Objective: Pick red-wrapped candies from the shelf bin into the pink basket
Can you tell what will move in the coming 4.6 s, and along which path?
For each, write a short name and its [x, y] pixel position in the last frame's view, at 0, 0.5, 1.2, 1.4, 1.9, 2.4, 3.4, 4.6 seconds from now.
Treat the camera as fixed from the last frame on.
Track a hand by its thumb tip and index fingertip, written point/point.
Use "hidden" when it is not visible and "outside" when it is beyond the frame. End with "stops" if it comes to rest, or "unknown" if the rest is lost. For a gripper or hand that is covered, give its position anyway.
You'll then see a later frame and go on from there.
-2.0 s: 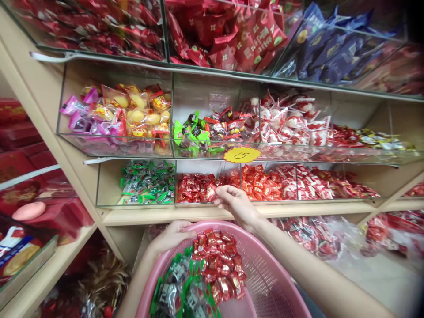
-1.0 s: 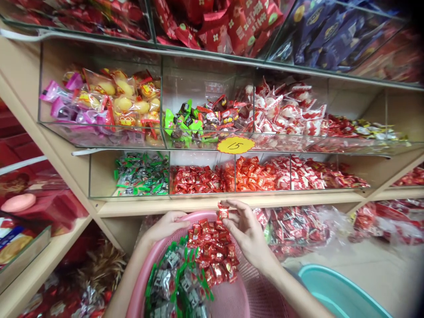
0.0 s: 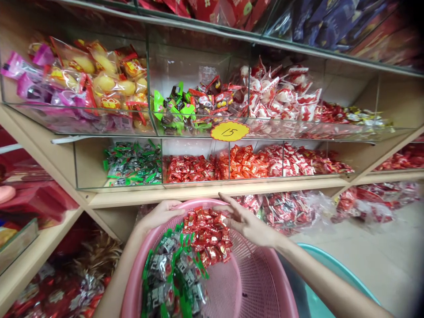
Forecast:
pink plastic basket: [209, 267] [207, 250] [208, 259] [206, 265] [207, 270] [206, 263] [208, 251] [208, 242]
red-wrapped candy: [221, 219] [231, 208] [236, 225] [226, 242] [225, 244] [219, 243] hidden hidden
right hand: [227, 221]/[220, 196] [231, 212]/[228, 208] [236, 224]/[234, 213] [225, 250]/[227, 239] [214, 256]/[223, 242] [212, 250]/[222, 245] [205, 179]/[209, 183] [202, 183]/[198, 174]

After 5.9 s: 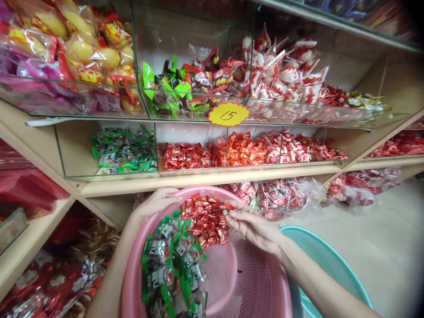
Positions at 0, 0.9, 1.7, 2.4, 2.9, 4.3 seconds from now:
pink plastic basket: [207, 260] [208, 264] [207, 262] [208, 245] [201, 234] [204, 243]
red-wrapped candy: [227, 208] [213, 232] hidden hidden hidden hidden
red-wrapped candy: hidden hidden hidden hidden [194, 157] [204, 197]
right hand: [233, 213]/[228, 202] [213, 233]/[211, 232] [213, 225]/[212, 226] [203, 153]/[202, 153] [193, 158]/[195, 150] [212, 201]/[209, 196]

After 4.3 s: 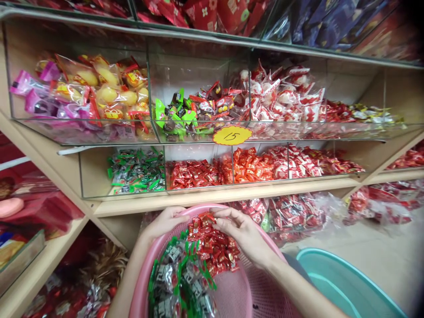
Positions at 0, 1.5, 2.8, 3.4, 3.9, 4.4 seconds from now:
pink plastic basket: [213, 269] [219, 282] [218, 280] [217, 274] [218, 264] [216, 257]
red-wrapped candy: [212, 218] [224, 230] hidden hidden hidden hidden
right hand: [220, 223]/[217, 217] [225, 234]/[219, 223] [229, 246]/[229, 248] [232, 246]/[234, 248] [207, 172]/[207, 170] [211, 162]/[208, 162]

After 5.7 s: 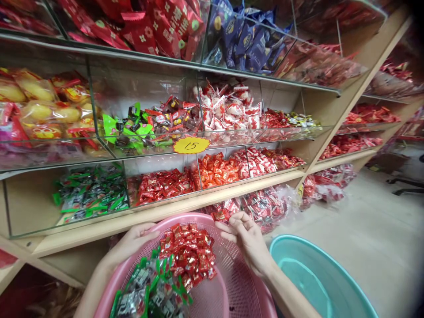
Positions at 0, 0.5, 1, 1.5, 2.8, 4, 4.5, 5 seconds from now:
pink plastic basket: [189, 275] [186, 277] [185, 279] [186, 293] [186, 299] [188, 299] [184, 291] [183, 270]
red-wrapped candy: [225, 220] [219, 220] [215, 224] [211, 234] [197, 250] hidden hidden hidden
right hand: [232, 218]/[234, 219] [229, 224]/[224, 217] [220, 234]/[221, 219] [218, 237]/[217, 224] [200, 256]/[195, 242] [198, 272]/[188, 262] [195, 269]/[186, 263] [200, 268]/[193, 263]

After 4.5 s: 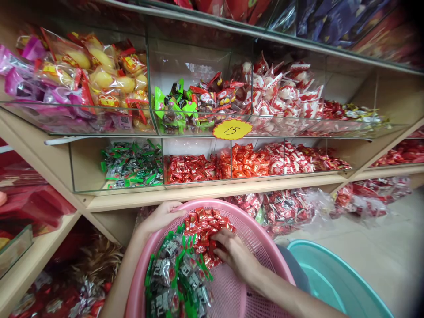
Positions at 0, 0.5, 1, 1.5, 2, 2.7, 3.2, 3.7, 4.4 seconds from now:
pink plastic basket: [211, 266] [209, 248] [207, 241] [211, 237] [212, 238] [220, 252] [227, 251] [227, 252] [223, 251]
left hand: [188, 212]/[189, 215] [187, 211]/[188, 214] [187, 211]/[190, 212] [188, 210]/[190, 211] [188, 210]/[191, 210] [197, 209]/[198, 212] [204, 208]/[206, 209] stops
right hand: [219, 250]/[210, 242] [223, 249]/[216, 243] [218, 224]/[215, 218] [203, 166]/[203, 162] [210, 165]/[202, 157] [253, 225]/[249, 206] [255, 227]/[248, 213] [255, 225]/[247, 217] [256, 223]/[251, 220]

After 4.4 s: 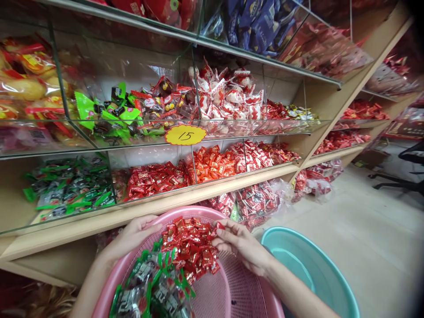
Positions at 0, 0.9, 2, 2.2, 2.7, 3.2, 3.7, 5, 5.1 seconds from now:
pink plastic basket: [189, 270] [191, 263] [191, 268] [192, 271] [190, 266] [188, 273] [185, 278] stops
red-wrapped candy: [217, 230] [223, 228] [224, 230] [223, 231] [221, 227] [217, 239] [206, 252] hidden hidden
right hand: [219, 231]/[217, 228] [226, 234]/[221, 227] [228, 236]/[223, 230] [226, 237]/[222, 232] [226, 231]/[223, 222] [218, 246]/[221, 231] [206, 261]/[210, 249] [205, 257]/[208, 248] [204, 256]/[206, 248]

